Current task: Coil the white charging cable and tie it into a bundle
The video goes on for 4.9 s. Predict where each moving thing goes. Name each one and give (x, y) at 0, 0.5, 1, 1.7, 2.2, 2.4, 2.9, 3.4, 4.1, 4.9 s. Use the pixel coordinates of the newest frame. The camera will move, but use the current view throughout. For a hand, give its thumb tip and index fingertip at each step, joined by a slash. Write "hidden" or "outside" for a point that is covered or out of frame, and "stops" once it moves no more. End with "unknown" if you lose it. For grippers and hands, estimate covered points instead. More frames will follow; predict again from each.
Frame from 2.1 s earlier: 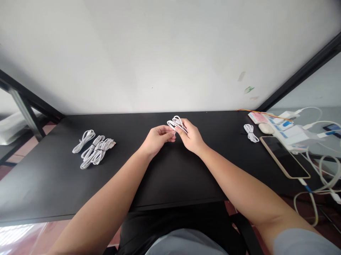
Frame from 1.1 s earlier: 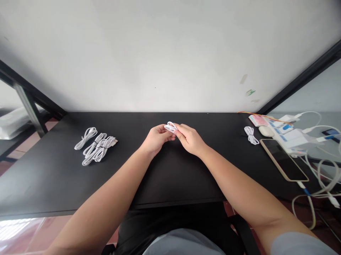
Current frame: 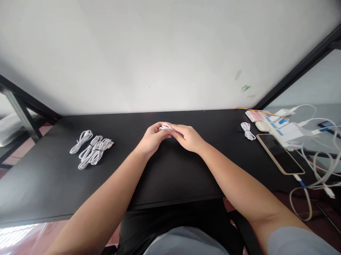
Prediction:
left hand: (173, 129)/(171, 127) (171, 126)/(168, 122) (173, 127)/(169, 124) (176, 133)/(175, 129) (176, 133)/(173, 130) (175, 133)/(172, 130) (174, 133)/(172, 131) (173, 133)/(172, 132) stops
right hand: (172, 133)/(163, 124) (173, 130)/(165, 122) (173, 131)/(165, 121) (173, 133)/(169, 130) (171, 134)/(171, 136) (169, 134)/(171, 138) (168, 137)/(174, 141) (168, 137)/(174, 141) stops

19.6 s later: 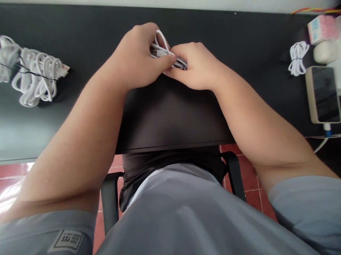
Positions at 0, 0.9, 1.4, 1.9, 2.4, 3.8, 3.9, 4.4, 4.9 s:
left hand: (171, 60)/(168, 55) (168, 63)/(168, 54) (169, 63)/(166, 54) (173, 57)/(168, 55) (176, 55)/(169, 55) stops

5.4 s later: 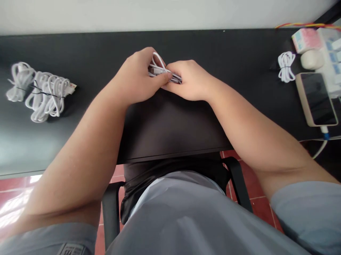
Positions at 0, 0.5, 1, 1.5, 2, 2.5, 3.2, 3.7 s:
left hand: (170, 75)/(164, 72) (170, 76)/(163, 71) (168, 77)/(164, 71) (165, 79)/(163, 72) (165, 79)/(163, 73) (164, 82)/(164, 75) (168, 79)/(164, 73) (168, 80)/(164, 72)

